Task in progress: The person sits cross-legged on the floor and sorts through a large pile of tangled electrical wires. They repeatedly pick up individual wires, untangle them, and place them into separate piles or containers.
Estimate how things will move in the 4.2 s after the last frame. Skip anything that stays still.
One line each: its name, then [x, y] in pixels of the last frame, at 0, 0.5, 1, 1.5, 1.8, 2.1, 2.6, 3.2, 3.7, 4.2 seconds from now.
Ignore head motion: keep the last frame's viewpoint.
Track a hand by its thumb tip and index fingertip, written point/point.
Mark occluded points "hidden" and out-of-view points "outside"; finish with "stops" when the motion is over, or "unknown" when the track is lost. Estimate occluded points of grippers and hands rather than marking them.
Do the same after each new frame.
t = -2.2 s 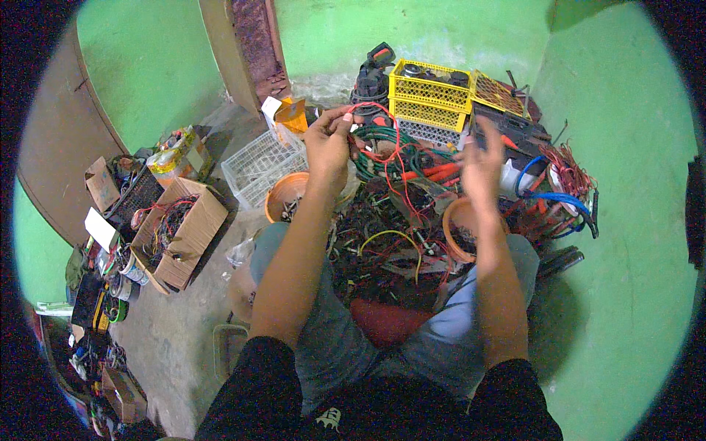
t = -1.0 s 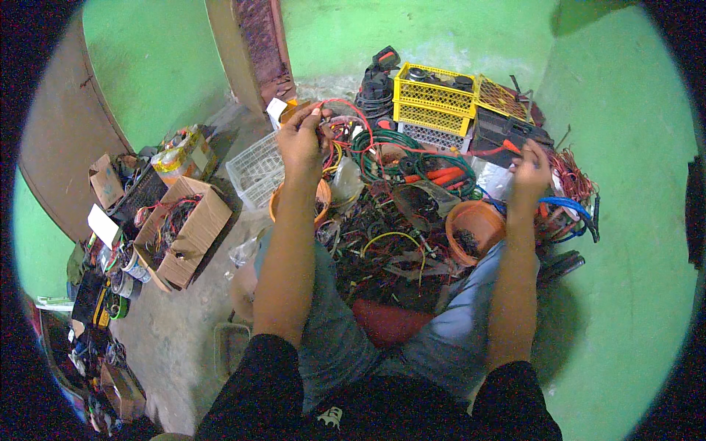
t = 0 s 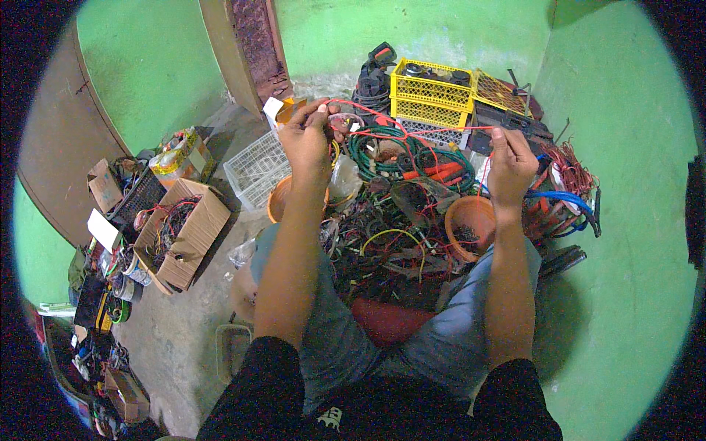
red electrical wire: [399, 130] [395, 130] [311, 175] [373, 173] [352, 151] [332, 166] [377, 173] [367, 177] [399, 184] [410, 196]
left hand: [325, 107]/[327, 100] [289, 107]/[292, 99] [268, 134]/[271, 128] [331, 132]/[337, 125] [279, 127]/[282, 121] [292, 127]/[296, 120] [326, 125]/[330, 118] [312, 128]/[316, 120] [324, 122]/[325, 115] [388, 141]/[389, 152]
right hand: [496, 132]/[491, 131] [533, 144]/[527, 136] [514, 159]/[515, 152] [383, 200]/[382, 184] [524, 146]/[515, 142] [520, 145]/[529, 135] [412, 179]/[407, 182] [466, 158]/[465, 153] [449, 154]/[440, 158] [446, 148]/[439, 150]

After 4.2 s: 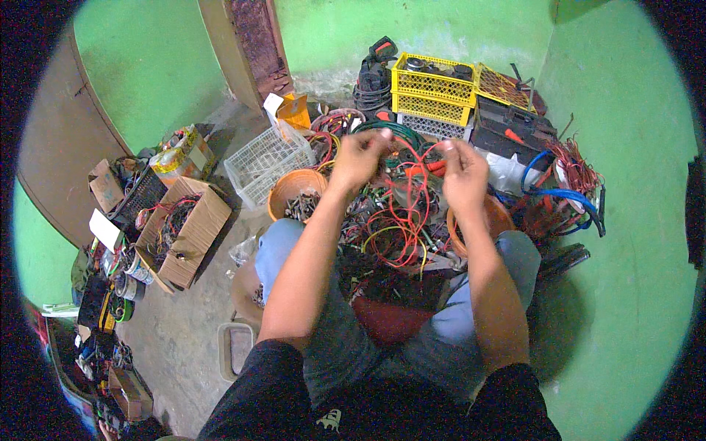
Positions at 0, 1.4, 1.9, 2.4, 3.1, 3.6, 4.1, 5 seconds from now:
red electrical wire: [410, 193] [378, 180] [397, 138] [380, 170] [409, 140] [388, 151] [404, 139] [414, 152]
left hand: [387, 137]/[389, 148] [310, 111]/[326, 117] [242, 125]/[260, 125] [313, 115]/[330, 121] [279, 118]/[297, 120] [279, 119]/[297, 118] [363, 112]/[376, 119] [358, 107]/[372, 110]
right hand: [447, 144]/[440, 146] [426, 162]/[420, 176] [555, 156]/[549, 153] [390, 189]/[389, 175] [569, 150]/[561, 143] [590, 184]/[590, 172] [418, 173]/[433, 142] [521, 173]/[521, 143]

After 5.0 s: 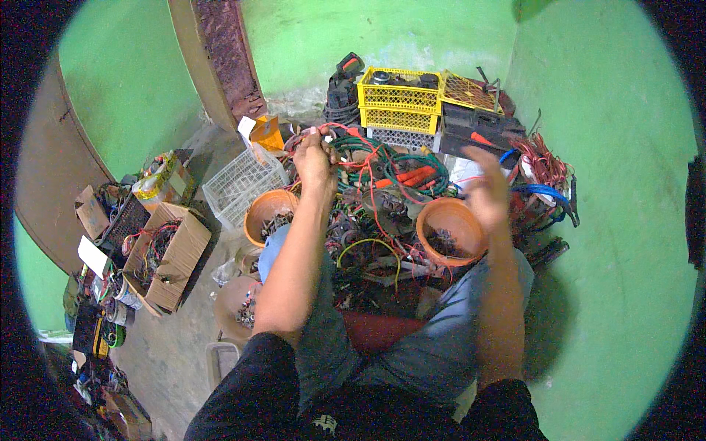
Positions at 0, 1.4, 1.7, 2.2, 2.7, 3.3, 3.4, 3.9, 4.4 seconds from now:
red electrical wire: [370, 165] [318, 191] [333, 201] [350, 190] [320, 170] [325, 165] [345, 166] [350, 178] [352, 182]
left hand: [313, 127]/[327, 129] [243, 148]/[257, 148] [269, 148]/[283, 149] [283, 139]/[299, 145] [258, 139]/[273, 140] [254, 142]/[268, 143] [254, 139]/[266, 139] [283, 137]/[300, 140] [293, 139]/[309, 144]
right hand: [479, 174]/[475, 145] [498, 160]/[499, 141] [394, 219]/[370, 173] [436, 182]/[432, 175] [450, 217]/[442, 187] [459, 145]/[450, 149] [521, 149]/[511, 144] [402, 172]/[414, 139] [375, 193]/[367, 190]

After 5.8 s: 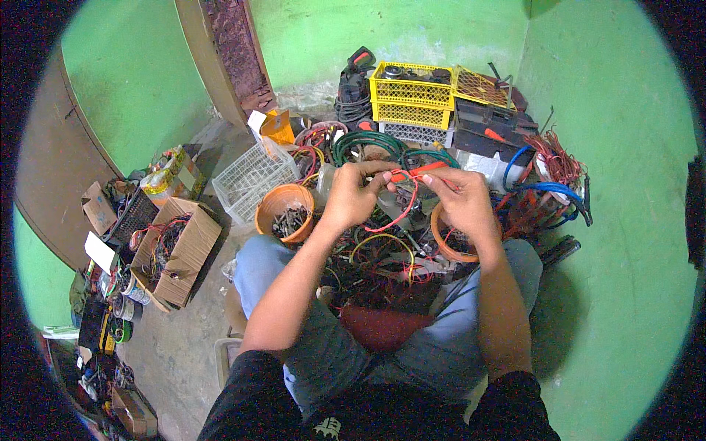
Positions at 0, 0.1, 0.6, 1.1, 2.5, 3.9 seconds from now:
red electrical wire: [413, 193] [417, 194] [416, 194] [424, 195] [404, 193] [404, 212]
left hand: [388, 177]/[392, 169] [389, 174]/[394, 166] [394, 178]/[396, 169] [402, 181]/[400, 174] [384, 162]/[388, 163] [390, 168]/[389, 166]
right hand: [428, 179]/[425, 176] [433, 176]/[430, 172] [429, 174]/[427, 170] [440, 169]/[440, 163] [416, 178]/[417, 179] [397, 191]/[396, 188]

